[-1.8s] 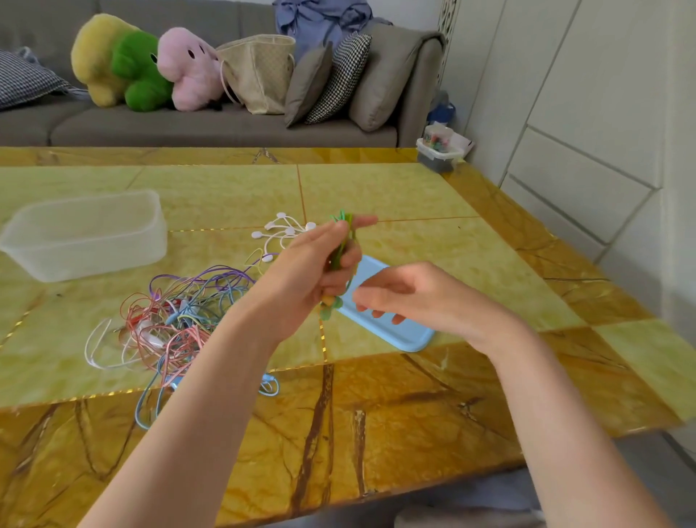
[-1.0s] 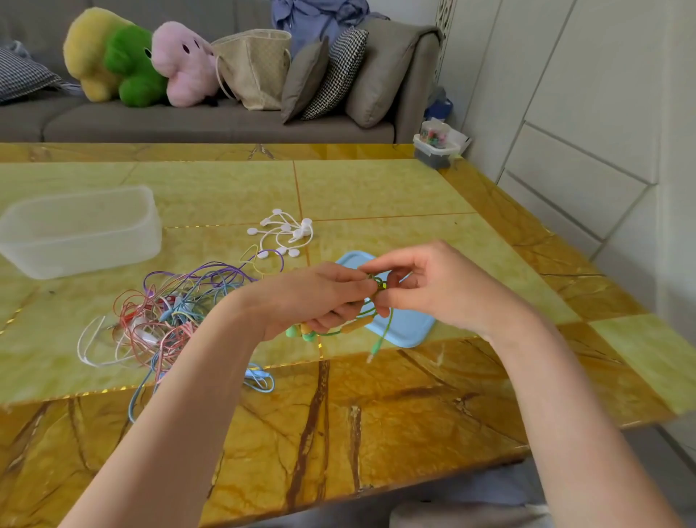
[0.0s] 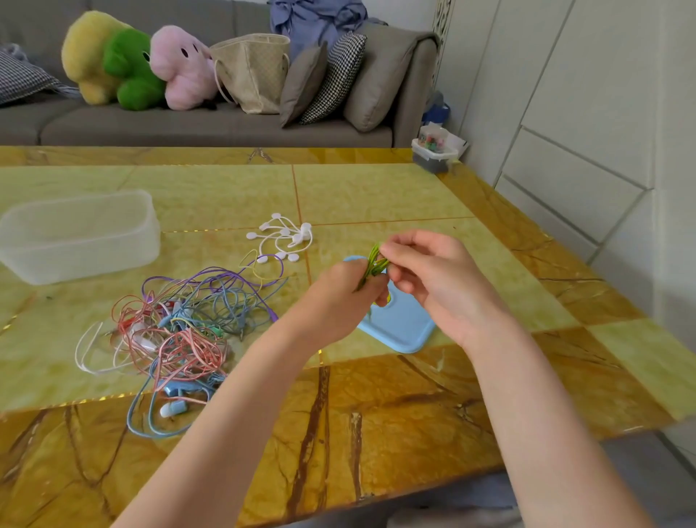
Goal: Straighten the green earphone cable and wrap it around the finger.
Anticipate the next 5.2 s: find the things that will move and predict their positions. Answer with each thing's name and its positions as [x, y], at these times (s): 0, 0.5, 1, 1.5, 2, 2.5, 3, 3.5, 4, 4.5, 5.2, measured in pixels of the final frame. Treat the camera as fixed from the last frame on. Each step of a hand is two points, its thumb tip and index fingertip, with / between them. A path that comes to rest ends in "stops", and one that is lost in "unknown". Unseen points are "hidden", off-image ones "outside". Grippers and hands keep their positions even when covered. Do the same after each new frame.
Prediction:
green earphones: [374, 267] [365, 291] [363, 301] [347, 278] [301, 249] [338, 254] [375, 275] [377, 281] [366, 306] [350, 303] [378, 272]
white magnetic cable tie: hidden hidden hidden hidden hidden hidden hidden [427, 274] [362, 259] [343, 257] hidden
bunch of white cable ties: [282, 237] [282, 237] [282, 237] [282, 237] [279, 235] [382, 293] [392, 297] [374, 284] [386, 307] stops
light blue plastic lid: [389, 308] [389, 308] [389, 308] [389, 308] [389, 308] [393, 328] [391, 337] stops
left hand: [381, 272]/[381, 299] [387, 290]/[387, 312] [345, 232]/[373, 244] [350, 264]/[355, 293] [297, 250]/[305, 267] [338, 247]/[347, 265] [375, 268]/[383, 285] [379, 275]/[386, 291] [384, 267]/[395, 284] [374, 276]/[384, 291] [388, 267]/[373, 252]
right hand: [377, 248]/[379, 249] [369, 273]/[372, 272] [372, 274]/[376, 273] [343, 258]/[340, 257] [305, 248]/[303, 246] [395, 285]/[399, 286] [410, 282]/[402, 277] [437, 270]/[431, 279] [368, 258]/[371, 261] [345, 262]/[351, 260] [377, 265]/[387, 263]

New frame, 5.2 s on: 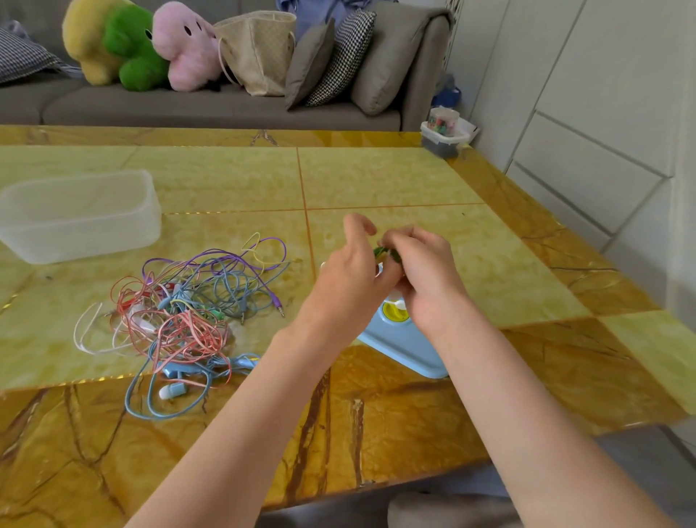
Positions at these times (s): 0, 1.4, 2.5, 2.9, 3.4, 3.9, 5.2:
green earphones: [383, 256] [382, 240] [331, 263] [351, 265] [346, 245] [349, 223] [357, 248]
white magnetic cable tie: hidden [373, 243] [342, 252] [361, 244] [361, 223] [348, 220] [357, 243]
left hand: [394, 250]/[379, 234] [371, 239]/[370, 234] [341, 245]/[338, 250] [357, 252]/[352, 258] [356, 221]/[346, 231] [342, 209]/[336, 222] [350, 229]/[361, 236]
right hand: [382, 248]/[393, 246] [372, 256]/[374, 253] [350, 237]/[342, 241] [354, 239]/[354, 241] [365, 220]/[376, 211] [368, 220]/[370, 207] [364, 236]/[353, 219]

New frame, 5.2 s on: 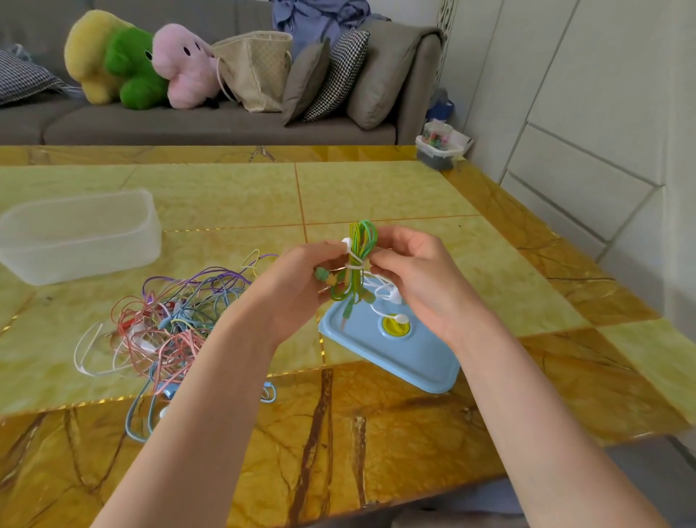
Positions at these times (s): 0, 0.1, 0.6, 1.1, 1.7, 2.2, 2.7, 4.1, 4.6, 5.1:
green earphones: [356, 265] [352, 264] [349, 262] [343, 275] [356, 272] [347, 278] [362, 278] [373, 255] [361, 256] [360, 249]
white magnetic cable tie: [356, 260] [352, 259] [353, 257] [346, 262] [350, 252] [357, 255] [363, 257] [377, 247] [368, 252] [363, 251]
left hand: [349, 246]/[360, 254] [347, 247]/[360, 255] [352, 249]/[359, 251] [356, 237]/[354, 259] [333, 244]/[347, 249] [349, 239]/[347, 257] [343, 257]/[362, 254] [367, 245]/[369, 255] [370, 253]/[378, 271] [375, 251]/[355, 292]
right hand: [362, 252]/[352, 237] [356, 249]/[346, 237] [353, 244]/[346, 236] [342, 255]/[338, 246] [356, 247]/[356, 242] [343, 258]/[345, 253] [363, 258]/[376, 251] [380, 244]/[382, 237] [367, 252]/[374, 242] [364, 249]/[369, 243]

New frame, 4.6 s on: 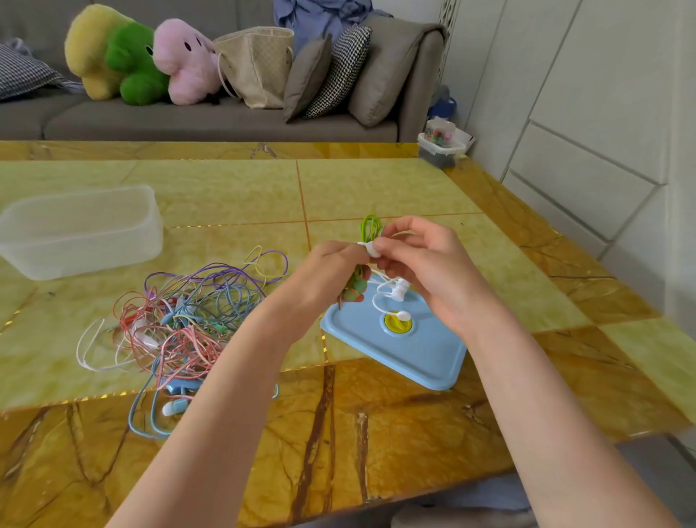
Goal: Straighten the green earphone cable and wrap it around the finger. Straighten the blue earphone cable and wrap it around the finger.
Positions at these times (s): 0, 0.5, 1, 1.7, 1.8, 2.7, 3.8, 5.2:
green earphones: [364, 253] [363, 245] [366, 250] [368, 235] [369, 239] [342, 248] [342, 242] [295, 179]
white magnetic cable tie: [371, 248] [366, 247] [372, 253] [376, 234] [377, 239] [344, 236] [349, 233] [302, 177]
clear plastic container: [82, 232] [82, 232] [82, 232] [82, 232] [82, 232] [82, 232] [82, 232] [265, 216]
left hand: [373, 250]/[381, 267] [378, 248]/[358, 289] [375, 256]/[359, 272] [364, 235]/[356, 244] [369, 245]/[358, 253] [329, 238]/[335, 234] [351, 239]/[352, 242] [280, 246]/[299, 229]
right hand: [371, 248]/[378, 239] [368, 245]/[372, 239] [372, 253]/[375, 248] [362, 241]/[366, 245] [364, 247]/[368, 254] [348, 233]/[347, 230] [346, 244]/[349, 232] [308, 182]/[307, 173]

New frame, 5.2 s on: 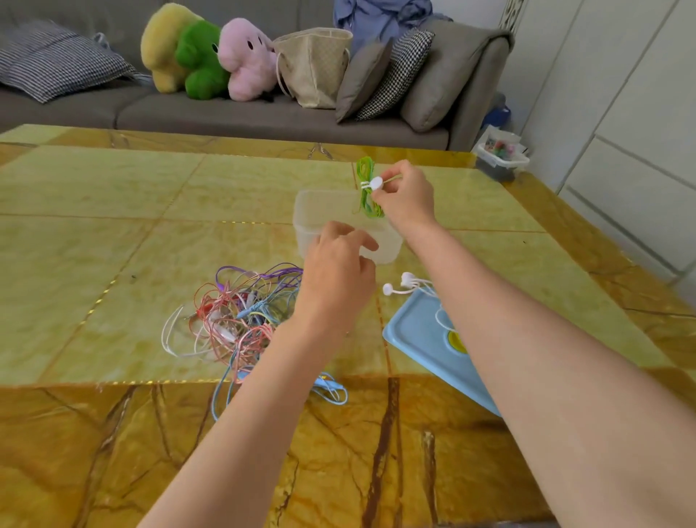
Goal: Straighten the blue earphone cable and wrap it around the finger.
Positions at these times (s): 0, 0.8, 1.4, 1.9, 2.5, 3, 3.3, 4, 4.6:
green earphones: [368, 186] [355, 251] [355, 251] hidden hidden hidden hidden hidden hidden
blue earphones: [283, 299] [329, 307] [396, 261] [412, 265] [450, 235] [411, 261] [394, 262] [397, 278] [407, 283]
left hand: [354, 254]/[371, 237] [302, 280]/[338, 273] [378, 298]/[396, 284] [405, 274]/[419, 268] [331, 247]/[334, 259] [388, 262]/[410, 239] [396, 256]/[388, 238] [392, 272]/[398, 264] [413, 290]/[410, 288]
right hand: [379, 190]/[379, 181] [370, 304]/[359, 298] [418, 245]/[417, 251] [434, 256]/[431, 246] [486, 230]/[491, 224] [424, 238]/[420, 225] [408, 251]/[420, 221] [412, 274]/[412, 277] [412, 263]/[409, 272]

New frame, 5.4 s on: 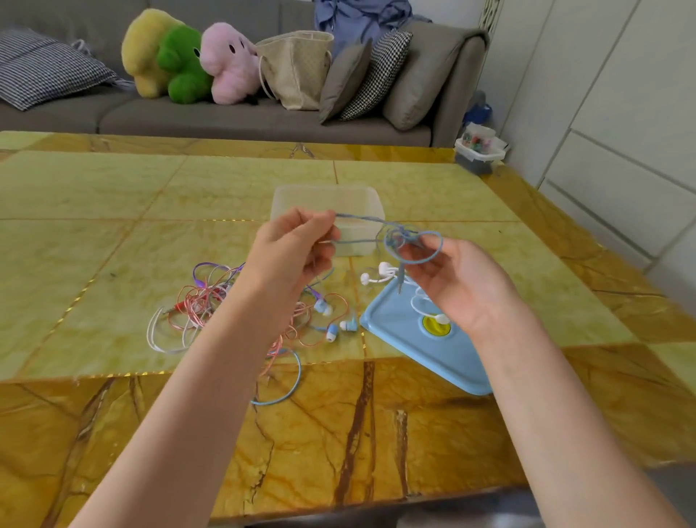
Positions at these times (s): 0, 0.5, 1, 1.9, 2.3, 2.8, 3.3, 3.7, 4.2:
blue earphones: [394, 237] [374, 267] [372, 279] [361, 244] [371, 252] [362, 240] [363, 240] [386, 228] [427, 238]
left hand: [335, 214]/[331, 225] [381, 253]/[373, 254] [368, 271]/[360, 284] [334, 217]/[330, 221] [358, 246]/[368, 236] [324, 214]/[335, 250] [321, 224]/[356, 257] [305, 203]/[352, 223] [386, 277]/[380, 268]
right hand: [412, 239]/[410, 236] [379, 234]/[386, 243] [371, 250]/[374, 255] [394, 250]/[392, 252] [404, 220]/[410, 232] [432, 224]/[436, 233] [425, 257]/[422, 267] [468, 227]/[461, 230] [488, 199]/[487, 204]

